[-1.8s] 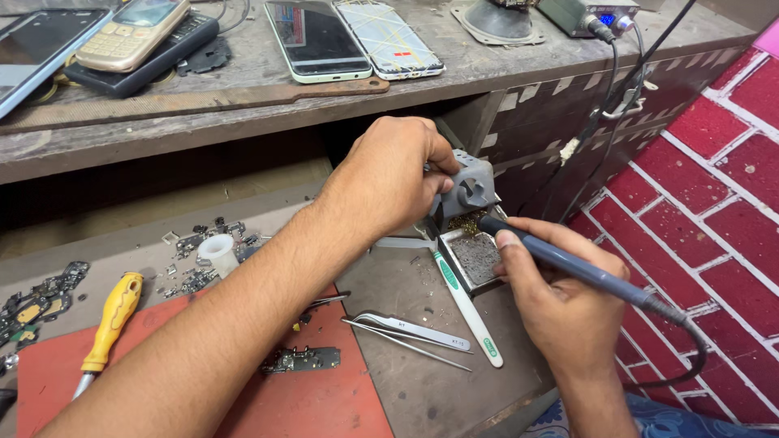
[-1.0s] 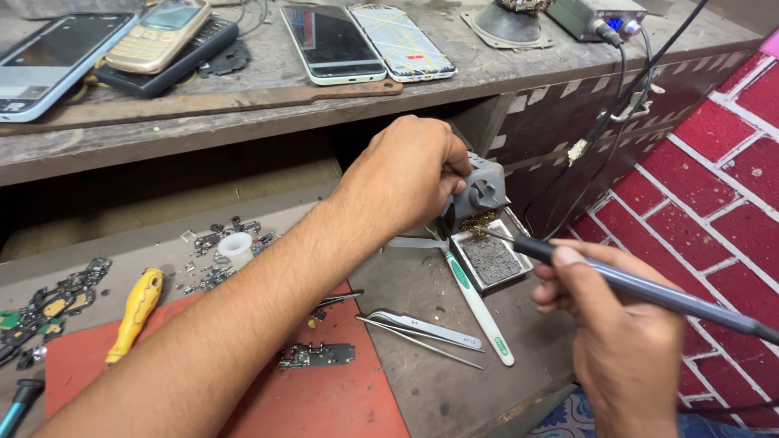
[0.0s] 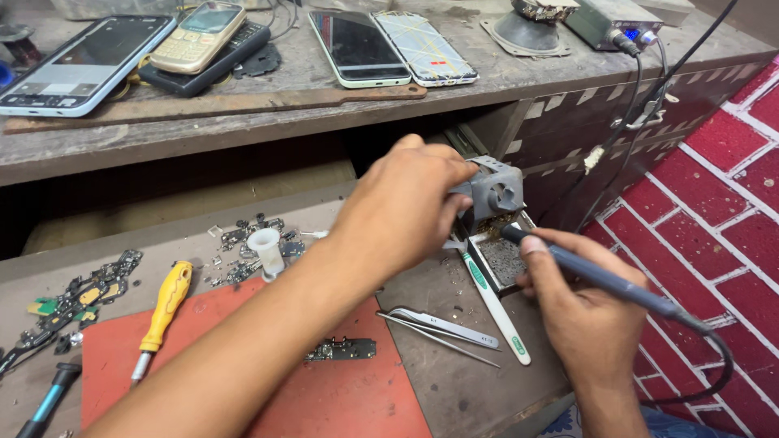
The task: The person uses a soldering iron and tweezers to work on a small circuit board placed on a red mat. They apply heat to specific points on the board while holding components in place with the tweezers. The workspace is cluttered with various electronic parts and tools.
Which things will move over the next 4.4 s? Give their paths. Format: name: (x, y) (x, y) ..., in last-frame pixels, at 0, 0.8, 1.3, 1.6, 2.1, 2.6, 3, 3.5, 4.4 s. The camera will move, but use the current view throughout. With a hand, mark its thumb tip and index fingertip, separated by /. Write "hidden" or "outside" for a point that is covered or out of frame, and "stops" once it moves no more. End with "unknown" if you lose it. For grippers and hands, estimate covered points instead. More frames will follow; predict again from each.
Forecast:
blue-grey soldering iron with black grip: (578, 265) (604, 296) (539, 300) (544, 300) (488, 316) (482, 323) (482, 324) (481, 325) (430, 354)
dark metal tweezers: (363, 291) (363, 291) (365, 286) (365, 266) (261, 279) (280, 310) (282, 328) (280, 329) (190, 344)
small narrow black circuit board: (341, 349) (341, 349) (341, 349) (341, 349) (341, 349) (341, 349) (346, 344) (342, 345) (277, 358)
left hand: (464, 205)/(475, 175) (376, 245)/(388, 236) (336, 284)/(340, 283) (342, 267)/(342, 268) (254, 300)/(256, 274) (271, 331)/(257, 325) (282, 360)/(283, 335) (283, 359)/(270, 351) (196, 367)/(173, 374)
right hand: (531, 242)/(533, 230) (608, 281)/(566, 267) (548, 288)/(507, 277) (555, 286)/(512, 275) (471, 302)/(446, 280) (469, 311)/(444, 286) (464, 311)/(440, 289) (464, 313)/(440, 291) (385, 352)/(396, 337)

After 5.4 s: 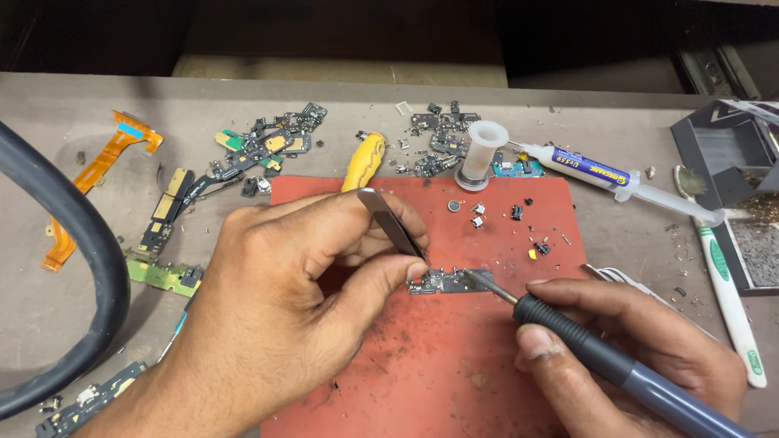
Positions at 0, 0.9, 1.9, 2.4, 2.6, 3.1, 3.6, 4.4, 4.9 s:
blue-grey soldering iron with black grip: (629, 375) (627, 372) (618, 372) (630, 368) (645, 388) (662, 376) (587, 372) (598, 357) (593, 356)
dark metal tweezers: (394, 229) (390, 222) (371, 220) (383, 222) stops
left hand: (408, 265)/(396, 245) (406, 258)/(408, 244) (397, 253)/(399, 240) (406, 261)/(380, 272) (410, 257)/(373, 273) (409, 258)/(369, 273) (409, 260)/(373, 272) stops
right hand: (532, 332)/(542, 292) (534, 333)/(544, 296) (530, 335)/(535, 293) (537, 329)/(545, 290) (535, 334)/(549, 298) (556, 324)/(566, 291) (504, 338)/(513, 303) stops

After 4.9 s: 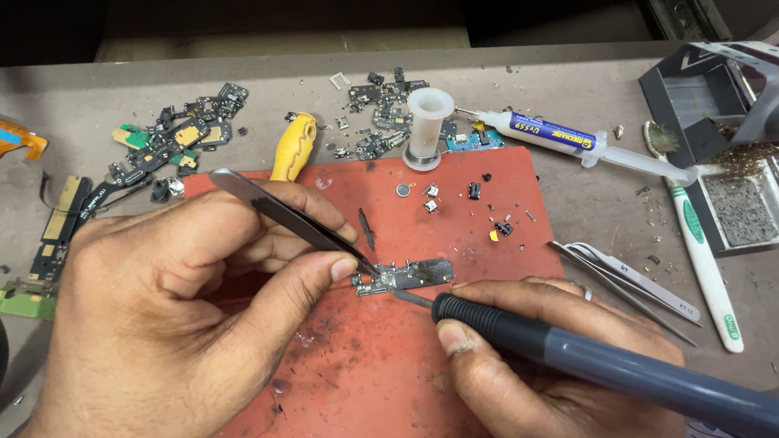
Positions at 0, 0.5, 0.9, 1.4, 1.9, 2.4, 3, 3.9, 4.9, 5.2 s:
blue-grey soldering iron with black grip: (548, 346) (543, 345) (543, 342) (542, 342) (539, 342) (534, 342) (534, 343) (532, 344) (523, 347) (522, 347)
right hand: (452, 338)/(468, 289) (453, 338)/(464, 289) (452, 334)/(465, 287) (450, 331)/(464, 286) (450, 333)/(461, 287) (447, 336)/(458, 290) (448, 339)/(453, 291) (443, 342)/(451, 291) (436, 344)/(444, 293) (436, 346)/(443, 294)

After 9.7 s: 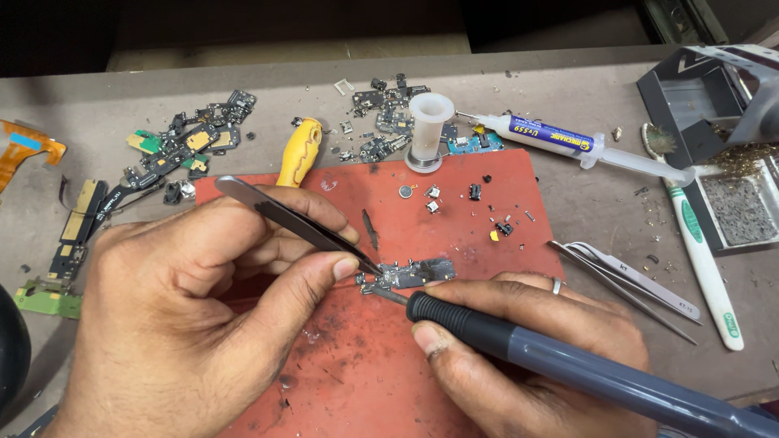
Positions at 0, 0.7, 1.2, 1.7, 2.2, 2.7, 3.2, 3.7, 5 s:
left hand: (333, 258)/(300, 273) (330, 260)/(306, 267) (331, 258)/(286, 278) (333, 263)/(305, 265) (328, 262)/(294, 276) (327, 263)/(298, 272) (325, 256)/(280, 285) (329, 252)/(295, 274) (330, 256)/(310, 263)

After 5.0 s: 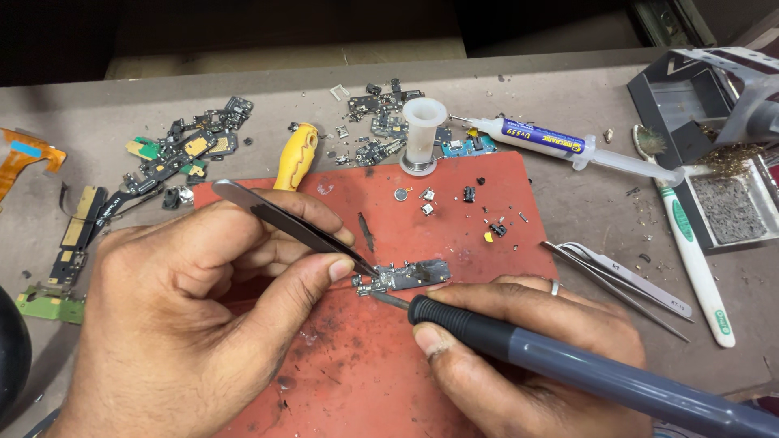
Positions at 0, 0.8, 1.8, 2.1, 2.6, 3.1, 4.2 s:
left hand: (327, 260)/(308, 267) (325, 260)/(292, 281) (327, 263)/(312, 262) (330, 263)/(303, 274) (333, 262)/(301, 276) (330, 261)/(303, 271) (330, 266)/(312, 258)

